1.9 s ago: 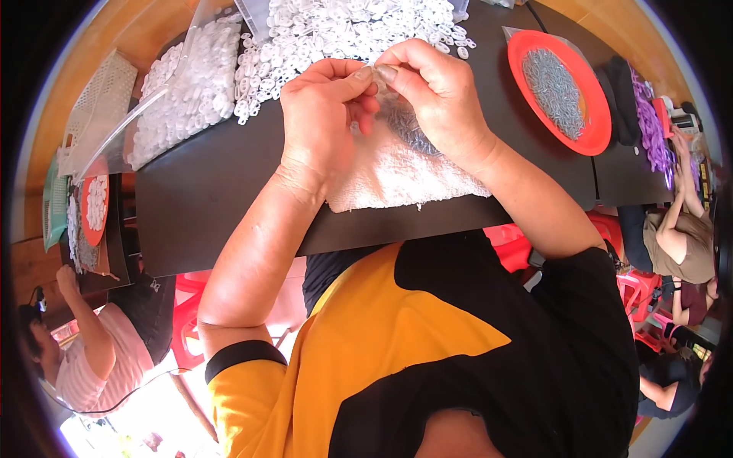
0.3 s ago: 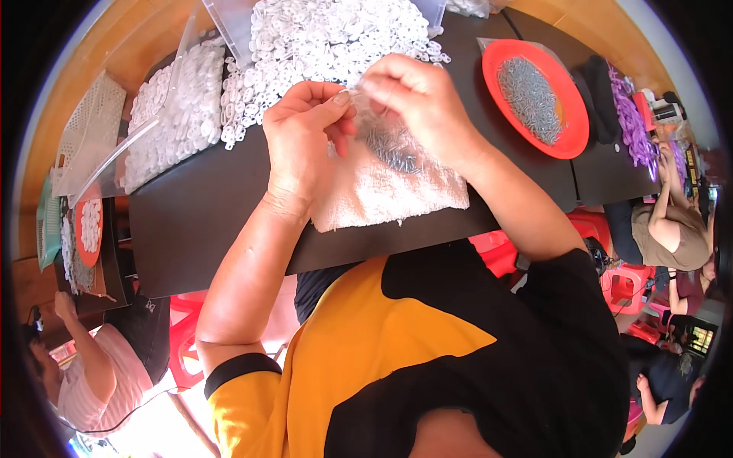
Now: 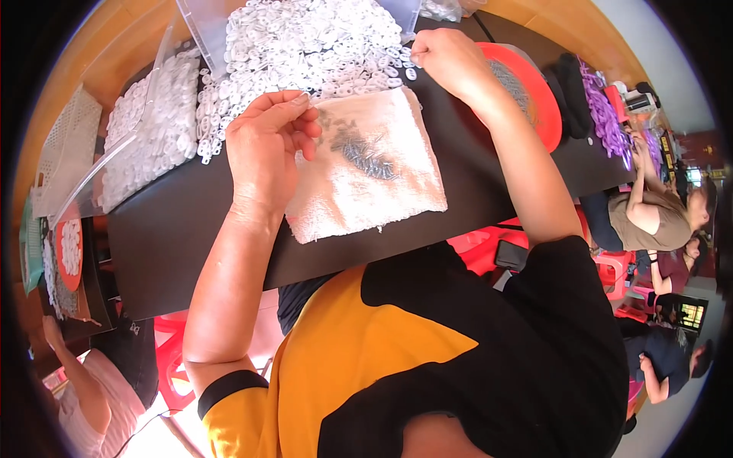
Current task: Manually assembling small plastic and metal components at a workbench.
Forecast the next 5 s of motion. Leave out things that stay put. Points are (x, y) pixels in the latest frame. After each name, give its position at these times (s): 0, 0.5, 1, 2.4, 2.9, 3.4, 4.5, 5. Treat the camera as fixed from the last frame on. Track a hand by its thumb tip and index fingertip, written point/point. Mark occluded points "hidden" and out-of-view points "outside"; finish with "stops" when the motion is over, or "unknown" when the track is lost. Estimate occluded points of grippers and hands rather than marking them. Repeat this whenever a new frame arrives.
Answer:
small white plastic ring with metal pin: (323, 101) (320, 99) (317, 97) (318, 96) (320, 96) (318, 96) (341, 110) (338, 116)
white plastic slotted tab: hidden (405, 64) (380, 97) (365, 85) (330, 92) (331, 88) (348, 115) (344, 119)
left hand: (295, 98)/(303, 96) (310, 100)/(314, 101) (311, 101)/(312, 100) (313, 102)/(314, 100) (313, 101)/(313, 98) (312, 100)/(311, 100) (359, 131)/(339, 102) (359, 129)/(338, 111)
right hand: (414, 54)/(418, 51) (407, 68)/(400, 59) (388, 97)/(378, 90) (375, 92)/(366, 83) (337, 96)/(322, 85) (342, 91)/(331, 76) (352, 95)/(352, 112) (345, 105)/(354, 129)

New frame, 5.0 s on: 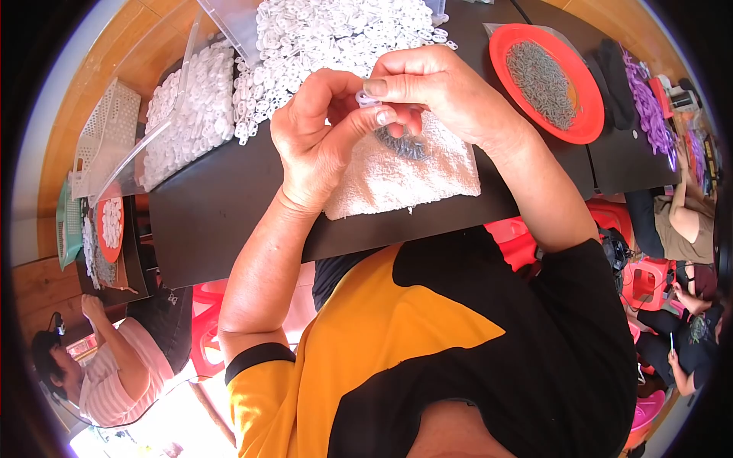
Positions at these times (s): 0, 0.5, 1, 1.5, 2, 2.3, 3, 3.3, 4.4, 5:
small metal pin: hidden hidden hidden hidden hidden hidden (408, 132) (376, 111) hidden hidden
left hand: (385, 109)/(363, 93) (394, 118)/(369, 98) (385, 109)/(361, 96) (107, 91)/(99, 93) (392, 134)/(389, 127) (402, 153)/(399, 148) (398, 128)/(401, 136) (364, 107)/(370, 115) (371, 55)/(367, 55) (349, 62)/(350, 56)
right hand: (368, 86)/(381, 110) (374, 98)/(384, 114) (369, 88)/(371, 106) (442, 131)/(441, 133) (429, 158)/(430, 158) (434, 158)/(435, 156) (424, 132)/(421, 125) (388, 113)/(388, 108) (402, 78)/(410, 79) (405, 74)/(406, 75)

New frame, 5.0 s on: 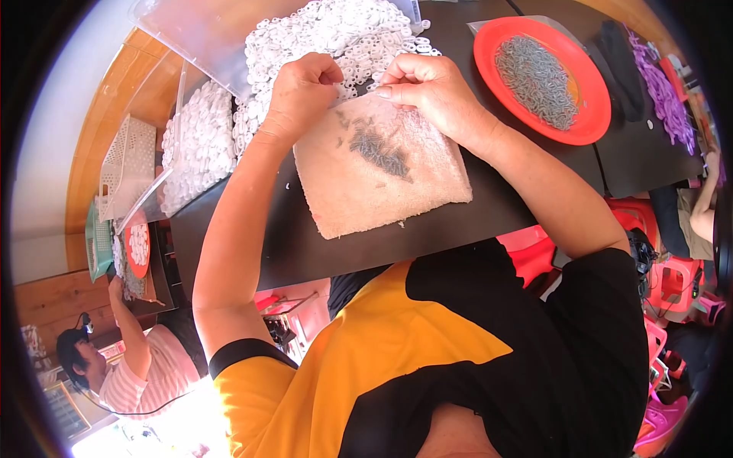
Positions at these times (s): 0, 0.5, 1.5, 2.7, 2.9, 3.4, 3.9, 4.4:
left hand: (336, 85)/(336, 79) (353, 75)/(350, 68) (362, 119)/(348, 110) (334, 103)/(343, 100) (338, 102)/(345, 99) (338, 104)/(343, 101) (341, 107)/(345, 97) (343, 110)/(340, 107)
right hand: (385, 93)/(387, 93) (383, 94)/(389, 95) (357, 100)/(358, 98) (361, 99)/(362, 96) (360, 99)/(363, 94) (370, 100)/(365, 96) (367, 98)/(365, 93) (363, 104)/(357, 101)

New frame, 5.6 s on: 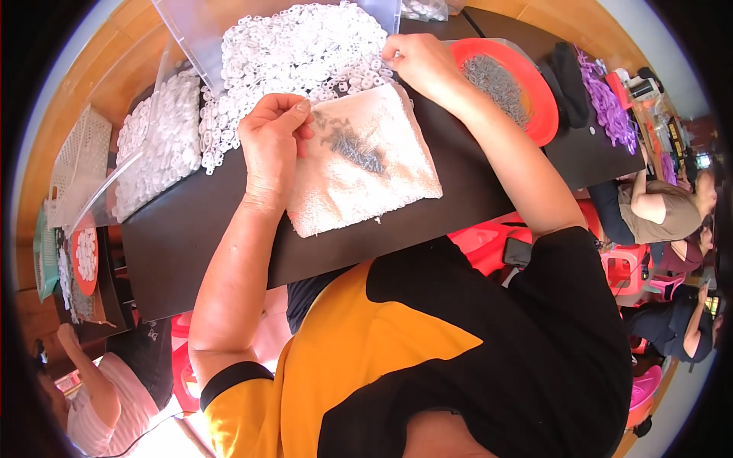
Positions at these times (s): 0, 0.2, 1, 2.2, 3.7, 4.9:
small white plastic ring: hidden hidden hidden (318, 101) (327, 110) (323, 122)
white plastic slotted tab: hidden (379, 59) (382, 97) (329, 92) (333, 116) (327, 124)
left hand: (304, 102)/(307, 105) (308, 102)/(310, 105) (307, 101)/(308, 100) (311, 104)/(309, 105) (350, 126)/(331, 102) (346, 134)/(325, 115)
right hand: (391, 60)/(390, 55) (382, 62)/(376, 57) (389, 91)/(376, 88) (337, 86)/(333, 92) (340, 97)/(341, 115) (336, 112)/(341, 130)

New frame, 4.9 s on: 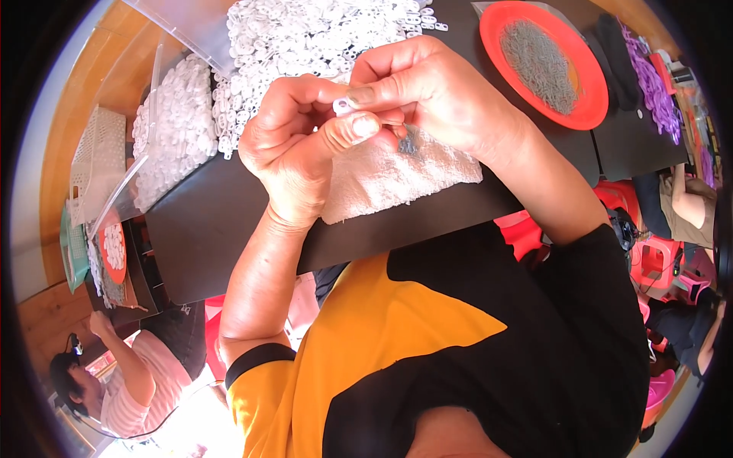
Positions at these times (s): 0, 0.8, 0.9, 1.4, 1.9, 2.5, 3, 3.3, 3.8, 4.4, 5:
small metal pin: hidden hidden hidden hidden (362, 89) (391, 57) hidden hidden hidden hidden hidden
left hand: (368, 118)/(343, 97) (111, 105)/(106, 104) (95, 121)/(89, 118) (363, 102)/(363, 101) (349, 91)/(361, 96) (361, 59)/(355, 55) (365, 52)/(361, 50) (386, 73)/(382, 67) (370, 74)/(372, 73) (362, 69)/(367, 70) (368, 72)/(371, 75)
right hand: (355, 93)/(364, 113) (412, 76)/(407, 69) (420, 88)/(413, 82) (406, 97)/(405, 92) (376, 92)/(377, 89) (399, 53)/(403, 61) (400, 47)/(398, 57) (394, 55)/(384, 60) (382, 67)/(387, 67) stops

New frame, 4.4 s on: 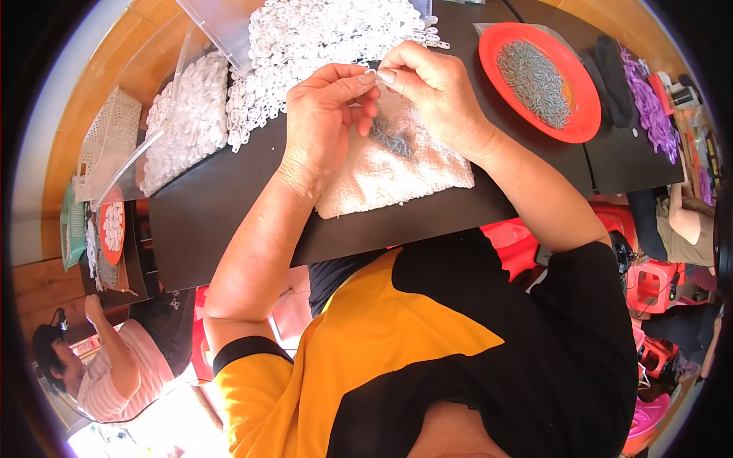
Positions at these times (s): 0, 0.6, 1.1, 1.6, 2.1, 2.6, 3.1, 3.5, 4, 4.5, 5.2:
left hand: (367, 75)/(371, 77) (372, 78)/(374, 82) (368, 76)/(371, 81) (369, 81)/(373, 87) (366, 81)/(370, 83) (372, 87)/(374, 88) (370, 89)/(372, 91) (373, 87)/(375, 92) (372, 87)/(375, 92) (350, 75)/(355, 79) (356, 74)/(362, 75)
right hand: (385, 75)/(391, 75) (389, 73)/(393, 73) (390, 76)/(393, 73) (391, 83)/(384, 80) (392, 77)/(391, 73) (396, 86)/(390, 79) (392, 90)/(388, 81) (394, 85)/(389, 78) (387, 86)/(381, 89) (424, 33)/(420, 27) (406, 67)/(398, 65)

